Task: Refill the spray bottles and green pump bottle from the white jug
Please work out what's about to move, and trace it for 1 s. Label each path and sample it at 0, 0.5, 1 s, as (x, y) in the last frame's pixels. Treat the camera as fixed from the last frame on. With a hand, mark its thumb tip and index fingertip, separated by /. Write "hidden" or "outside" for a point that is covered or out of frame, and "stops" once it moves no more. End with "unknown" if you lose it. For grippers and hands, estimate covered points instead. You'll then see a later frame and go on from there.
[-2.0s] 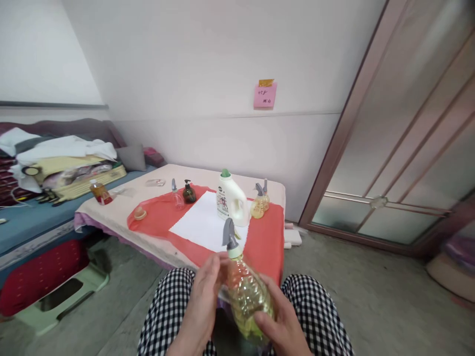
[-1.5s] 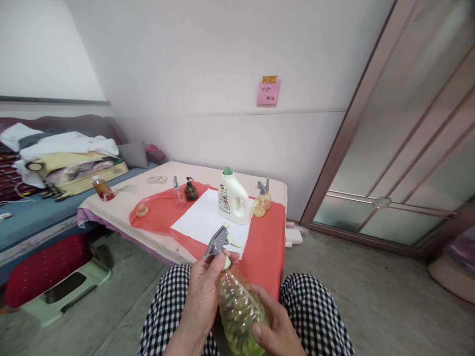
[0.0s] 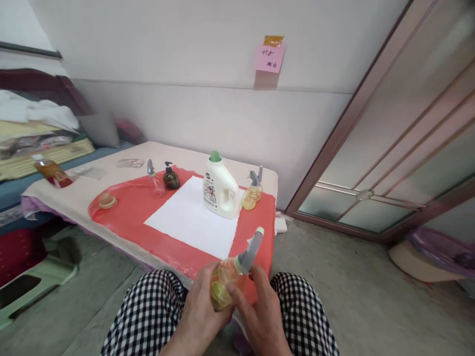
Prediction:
yellow spray bottle: (229, 279) (259, 226) (264, 201)
left hand: (229, 295)/(219, 263) (226, 260)/(212, 242) (219, 256)/(214, 245)
right hand: (233, 286)/(239, 263) (259, 222)/(267, 218) (265, 197)/(271, 193)

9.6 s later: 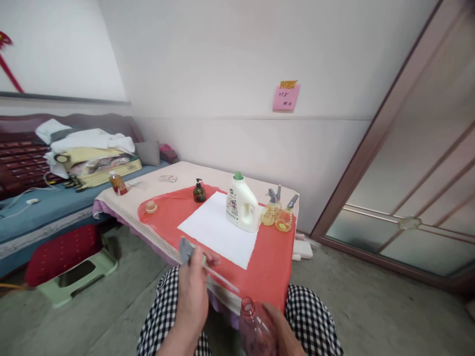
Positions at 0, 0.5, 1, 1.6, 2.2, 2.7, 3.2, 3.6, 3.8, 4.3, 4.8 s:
pink translucent spray bottle: hidden (249, 298) (228, 242) stops
gray trigger spray head with tube: (188, 252) (185, 230) (190, 232) (194, 231) (194, 232) (195, 235) (200, 235) (204, 236) stops
white jug with green spout: (243, 205) (243, 205) (243, 205) (243, 203) (263, 230) (278, 232) (283, 232) (285, 233) (284, 230) (279, 225) (282, 224)
left hand: (200, 249)/(208, 261) (196, 224)/(195, 227) (199, 223)/(198, 225) (202, 224)/(204, 228) (204, 226)/(205, 230) (206, 230)/(205, 234) (211, 232)/(209, 234) (216, 235)/(211, 233) (217, 236)/(213, 234) stops

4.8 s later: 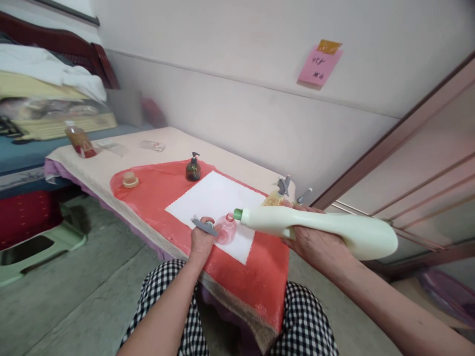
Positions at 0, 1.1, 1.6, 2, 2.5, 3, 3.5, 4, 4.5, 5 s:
white jug with green spout: (310, 227) (312, 224) (310, 223) (313, 222) (317, 223) (320, 223) stops
right hand: (288, 228)/(286, 204) (292, 225)/(282, 199) (288, 224)/(280, 199) (292, 224)/(280, 199) (294, 223)/(282, 197) (297, 224)/(285, 197) (296, 223)/(283, 196) (298, 223)/(284, 196) (295, 223)/(285, 198) (294, 223)/(284, 197)

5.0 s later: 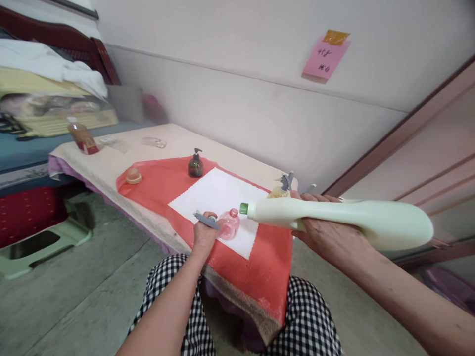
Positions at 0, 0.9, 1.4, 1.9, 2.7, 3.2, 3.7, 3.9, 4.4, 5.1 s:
pink translucent spray bottle: (229, 224) (229, 224) (229, 225) (228, 225) (228, 225) (228, 225) (228, 225) (228, 225) (228, 225) (237, 216)
gray trigger spray head with tube: (207, 221) (208, 220) (208, 221) (207, 221) (204, 217) (192, 221) (216, 195) (213, 188) (227, 202) (225, 187)
white jug with green spout: (329, 217) (326, 216) (323, 217) (293, 227) (248, 187) stops
left hand: (222, 220)/(217, 219) (222, 220)/(217, 219) (223, 220)/(218, 219) (221, 218)/(216, 217) (217, 214)/(213, 214) (208, 219)/(201, 216) (236, 196)/(231, 196) (238, 191)/(232, 193) (244, 208)/(235, 203) (236, 191)/(235, 193)
right hand: (298, 217)/(289, 192) (298, 217)/(288, 191) (296, 217)/(287, 194) (280, 226)/(293, 220) (252, 203)/(255, 197) (320, 284)/(303, 270) (251, 293)/(242, 279) (260, 293)/(250, 280) (242, 247)/(248, 222) (239, 227)/(248, 206)

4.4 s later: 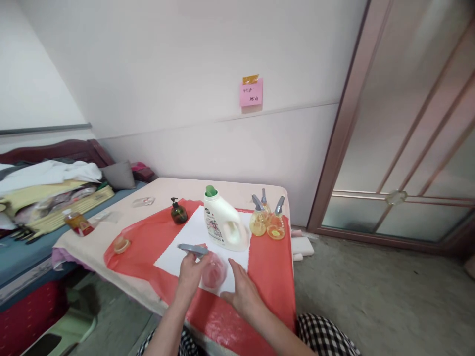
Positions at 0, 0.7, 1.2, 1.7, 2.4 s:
pink translucent spray bottle: (214, 271) (214, 258) (213, 264) (205, 258) (211, 264)
gray trigger spray head with tube: (194, 249) (189, 235) (180, 238) (174, 240) (180, 241)
left hand: (210, 251)/(206, 247) (201, 235)/(203, 236) (190, 245)/(195, 238) (188, 243)/(189, 239) (192, 242)/(193, 239)
right hand: (224, 295)/(228, 261) (218, 271)/(221, 244) (216, 275)/(218, 249) (218, 260)/(218, 247) (232, 249)/(215, 259)

